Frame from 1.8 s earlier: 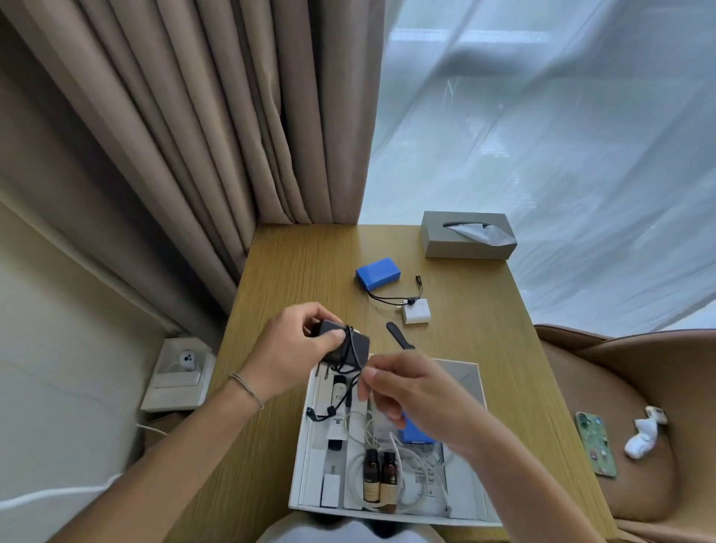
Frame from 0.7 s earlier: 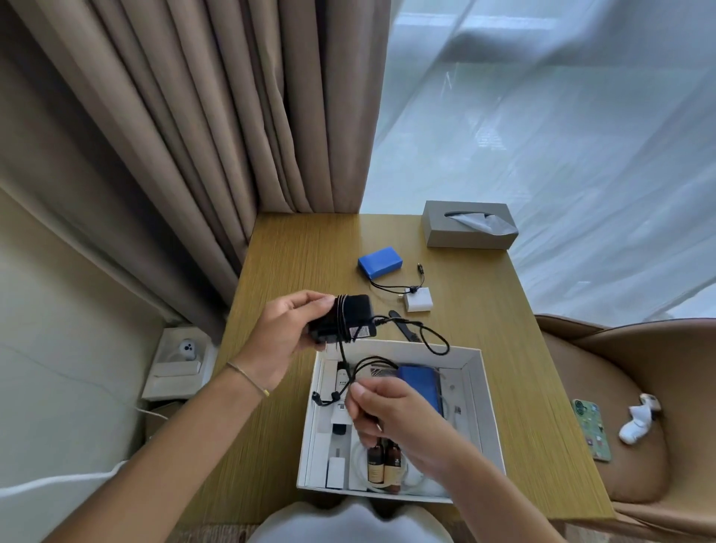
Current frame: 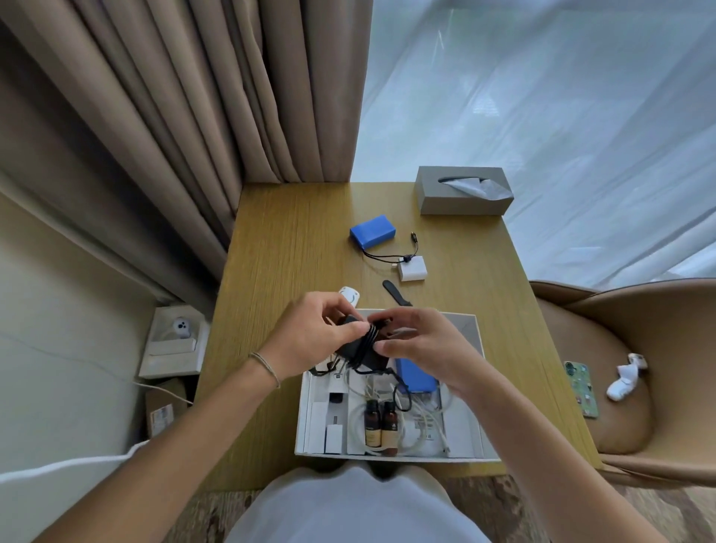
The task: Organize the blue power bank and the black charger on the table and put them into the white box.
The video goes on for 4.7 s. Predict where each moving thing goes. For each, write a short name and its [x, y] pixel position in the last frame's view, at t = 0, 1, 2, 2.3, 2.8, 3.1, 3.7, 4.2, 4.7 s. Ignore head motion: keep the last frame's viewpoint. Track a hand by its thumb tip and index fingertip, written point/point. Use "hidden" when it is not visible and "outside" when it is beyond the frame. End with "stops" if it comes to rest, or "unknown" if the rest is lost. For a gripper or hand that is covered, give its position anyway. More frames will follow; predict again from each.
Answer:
black power adapter with cord: [364, 344] [430, 436] hidden hidden hidden hidden hidden [440, 431] [440, 431]
white square charger: [412, 269] [412, 269] [412, 269] [412, 269] [412, 269] [413, 267] [409, 277] [419, 264] [380, 354]
white rounded plug-in device: [349, 296] [349, 296] [349, 296] [349, 296] [347, 304] [357, 288] [361, 248] [350, 281] [314, 323]
left hand: [368, 324]/[363, 323] [314, 363]/[329, 350] [340, 276]/[348, 268] [341, 285]/[341, 272] [357, 302]/[346, 279] [370, 286]/[358, 281] [355, 230]/[359, 247] [342, 257]/[356, 282] [314, 322]/[319, 308]
right hand: [375, 346]/[367, 322] [432, 408]/[409, 413] [419, 266]/[403, 270] [432, 258]/[420, 259] [437, 261]/[426, 257] [420, 272]/[411, 250] [412, 285]/[407, 238] [416, 268]/[419, 226] [371, 357]/[395, 367]

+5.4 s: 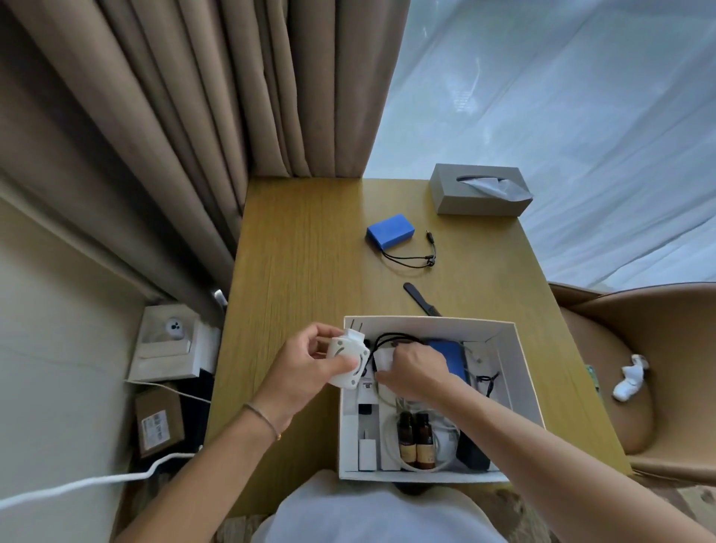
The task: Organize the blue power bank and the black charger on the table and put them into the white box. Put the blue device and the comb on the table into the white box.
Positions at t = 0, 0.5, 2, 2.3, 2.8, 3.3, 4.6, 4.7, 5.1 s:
white square charger: [384, 360] [397, 366] stops
white rounded plug-in device: [348, 358] [383, 410] hidden hidden hidden hidden [369, 426] stops
blue battery pack with cable: [390, 232] [390, 232] [390, 232] [392, 230] [387, 228] [388, 258] [421, 432] [422, 437] [421, 438]
left hand: [355, 359]/[345, 335] [383, 389]/[389, 366] [386, 274]/[391, 271] [369, 273]/[373, 272] [374, 261]/[367, 239] [397, 243]/[379, 229] [436, 398]/[408, 404] [438, 403]/[406, 405] [437, 407]/[422, 386]
right hand: [378, 368]/[399, 373] [412, 365]/[419, 376] [420, 248]/[411, 251] [399, 257]/[395, 262] [403, 209]/[398, 223] [402, 215]/[404, 236] [491, 351]/[472, 345] [494, 355]/[472, 350] [473, 365]/[460, 350]

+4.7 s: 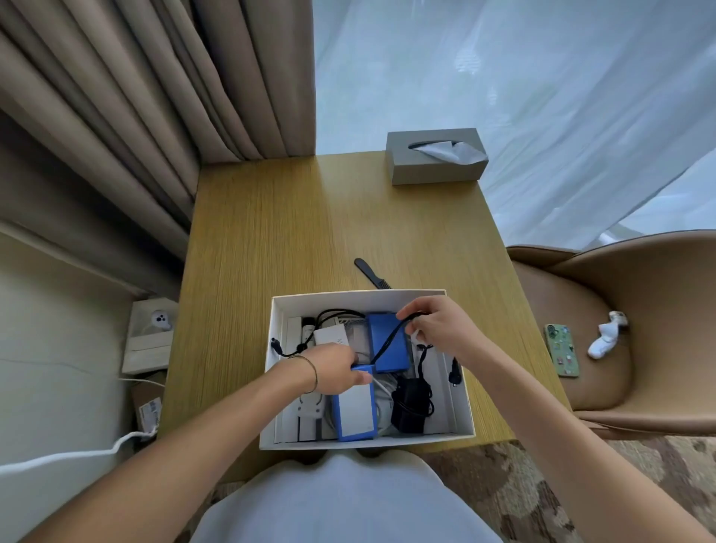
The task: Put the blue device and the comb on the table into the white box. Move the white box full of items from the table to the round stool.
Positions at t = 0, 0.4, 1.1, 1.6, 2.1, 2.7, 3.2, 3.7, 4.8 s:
black comb: [373, 275] [373, 275] [373, 275] [357, 263] [354, 244] [344, 297] [327, 381] stops
left hand: [371, 373]/[344, 377] [371, 377]/[362, 358] [306, 282]/[309, 296] [308, 282]/[302, 307] [307, 282]/[299, 307] [307, 281]/[305, 305] [307, 281]/[308, 302] [293, 279]/[296, 270] [275, 365]/[263, 387]
right hand: [421, 323]/[401, 320] [404, 334]/[395, 321] [383, 257]/[381, 271] [372, 268]/[367, 269] [365, 254]/[369, 256] [355, 274]/[355, 284] [326, 348]/[337, 363] [358, 323]/[358, 345] [453, 349]/[470, 366]

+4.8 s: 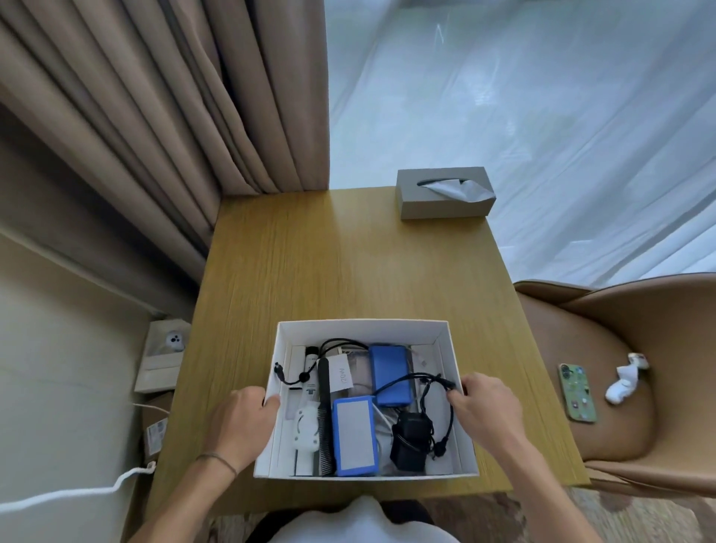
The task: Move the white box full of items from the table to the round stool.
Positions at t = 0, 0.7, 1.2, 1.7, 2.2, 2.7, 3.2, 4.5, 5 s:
white cardboard box: [365, 400] [375, 430] outside outside hidden hidden hidden hidden hidden
left hand: [275, 396]/[260, 419] [291, 372]/[266, 390] [351, 454]/[313, 465] outside outside unknown
right hand: [453, 389]/[469, 408] [477, 474]/[479, 507] outside unknown

